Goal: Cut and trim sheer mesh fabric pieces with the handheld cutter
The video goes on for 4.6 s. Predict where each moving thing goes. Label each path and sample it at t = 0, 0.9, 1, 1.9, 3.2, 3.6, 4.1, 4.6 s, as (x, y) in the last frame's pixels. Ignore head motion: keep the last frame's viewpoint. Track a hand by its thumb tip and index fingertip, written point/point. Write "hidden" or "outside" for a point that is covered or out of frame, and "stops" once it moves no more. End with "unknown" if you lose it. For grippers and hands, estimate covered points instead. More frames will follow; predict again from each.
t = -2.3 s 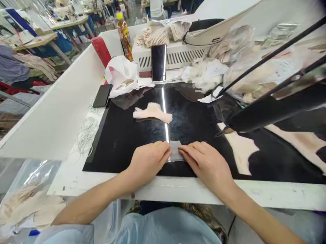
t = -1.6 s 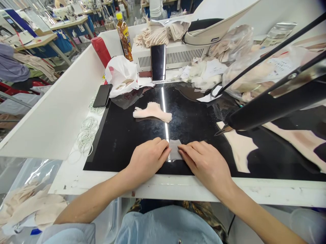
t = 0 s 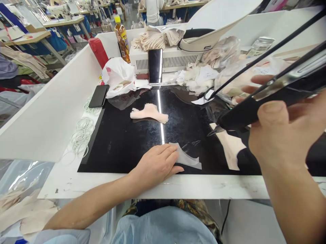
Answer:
black handheld electric cutter: hidden (256, 88) (256, 87) (242, 86) (298, 123) (322, 131) outside outside
left hand: (184, 171)/(178, 157) (184, 171)/(177, 157) (184, 171)/(177, 157) (185, 170)/(177, 157) (184, 169)/(177, 156) (182, 166)/(179, 157) (196, 169)/(194, 159) (197, 167)/(194, 163)

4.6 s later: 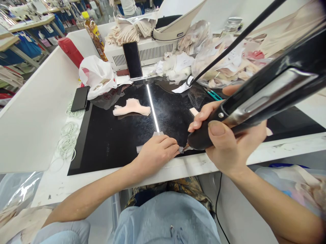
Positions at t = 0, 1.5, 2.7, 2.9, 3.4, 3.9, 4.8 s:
black handheld electric cutter: (265, 98) (266, 96) (256, 95) (224, 92) (163, 90) (156, 94) (156, 97)
sheer mesh fabric piece: (159, 142) (160, 142) (160, 143) (159, 144) (155, 147) stops
left hand: (180, 151)/(178, 148) (178, 152)/(180, 151) (175, 159)/(176, 149) (151, 155)/(151, 143) (142, 154)/(141, 150) (143, 156)/(144, 152) (140, 164)/(143, 155)
right hand: (204, 125)/(227, 101) (208, 120)/(235, 102) (198, 128)/(228, 98) (178, 126)/(193, 102) (133, 125)/(147, 108) (126, 129)/(140, 105) (128, 127)/(142, 104)

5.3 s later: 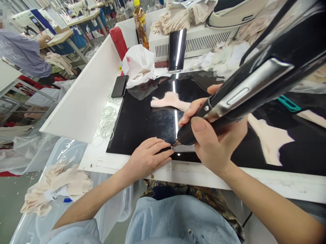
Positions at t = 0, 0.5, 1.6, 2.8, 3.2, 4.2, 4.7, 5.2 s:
black handheld electric cutter: (255, 81) (252, 84) (306, 76) (284, 70) (291, 81) (325, 77) outside outside
sheer mesh fabric piece: (186, 148) (185, 148) (192, 144) (195, 145) (196, 145) (180, 152) (193, 142) (186, 135)
left hand: (170, 158)/(174, 152) (169, 156)/(172, 151) (175, 147)/(184, 136) (182, 164)/(194, 135) (180, 166)/(194, 135) (180, 165)/(193, 138) (176, 146)/(174, 146) (176, 127)/(178, 124)
right hand: (188, 120)/(212, 91) (189, 119)/(208, 93) (224, 109)/(269, 75) (211, 106)/(240, 82) (207, 113)/(235, 98) unknown

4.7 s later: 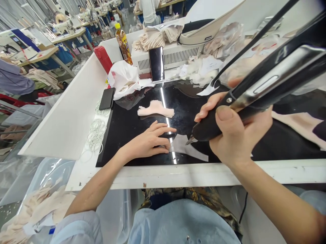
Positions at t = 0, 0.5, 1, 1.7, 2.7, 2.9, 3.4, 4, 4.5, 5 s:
black handheld electric cutter: (265, 85) (271, 74) (266, 75) (238, 92) (262, 74) (258, 76) (246, 82) (249, 87) (259, 94) (266, 104)
sheer mesh fabric piece: (183, 145) (175, 139) (177, 142) stops
left hand: (168, 151)/(166, 151) (166, 133)/(167, 130) (185, 158)/(185, 138) (183, 159)/(186, 141) (183, 162)/(186, 137) (183, 162)/(186, 137) (183, 163)/(185, 137) (183, 163)/(186, 141) stops
right hand: (215, 110)/(235, 84) (214, 105)/(237, 85) (207, 103)/(225, 90) (187, 122)/(207, 108) (206, 104)/(227, 88) (204, 103)/(225, 86) (198, 107)/(218, 91) (197, 114)/(215, 96) (203, 122)/(219, 107) (208, 131)/(222, 105)

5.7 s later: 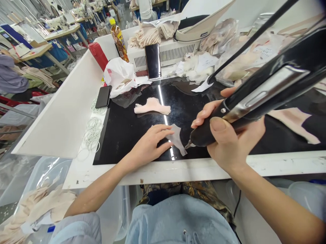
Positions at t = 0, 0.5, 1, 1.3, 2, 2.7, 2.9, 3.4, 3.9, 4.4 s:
black handheld electric cutter: (262, 89) (273, 77) (248, 79) (252, 90) (258, 76) (252, 83) (254, 88) (252, 99) (273, 84) (277, 73)
sheer mesh fabric piece: (175, 136) (178, 139) (179, 141) (179, 141) (180, 137) (180, 137) (179, 137) (178, 138) (181, 140) (182, 139)
left hand: (173, 145)/(178, 134) (174, 143)/(178, 144) (176, 151)/(182, 143) (176, 151)/(182, 142) (176, 154)/(184, 145) (177, 157)/(185, 146) (178, 158)/(184, 147) (180, 163)/(185, 146) (180, 162)/(182, 149) (182, 159)/(188, 146)
right hand: (207, 121)/(225, 95) (223, 99)/(250, 75) (193, 114)/(209, 95) (198, 120)/(214, 94) (200, 109)/(225, 86) (199, 115)/(216, 93) (198, 124)/(214, 97) (196, 132)/(210, 104) (217, 107)/(239, 83) (214, 107)/(240, 93)

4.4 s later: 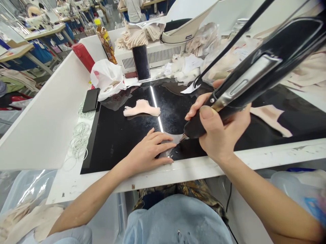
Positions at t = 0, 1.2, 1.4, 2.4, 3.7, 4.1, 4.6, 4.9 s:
black handheld electric cutter: (250, 76) (272, 72) (263, 73) (243, 51) stops
sheer mesh fabric piece: (173, 140) (174, 140) (172, 140) (151, 133) (136, 104) (141, 107) stops
left hand: (173, 161)/(178, 147) (171, 160)/(177, 147) (168, 150)/(172, 140) (149, 126)/(147, 126) (139, 105)/(140, 98) (186, 135)/(187, 133) (213, 144)/(214, 139) (213, 145)/(215, 137)
right hand: (196, 109)/(218, 96) (216, 97)/(234, 86) (215, 97)/(232, 87) (158, 126)/(159, 128) (171, 142)/(170, 143) (233, 137)/(226, 134) (226, 137)/(220, 138) (230, 135)/(225, 138)

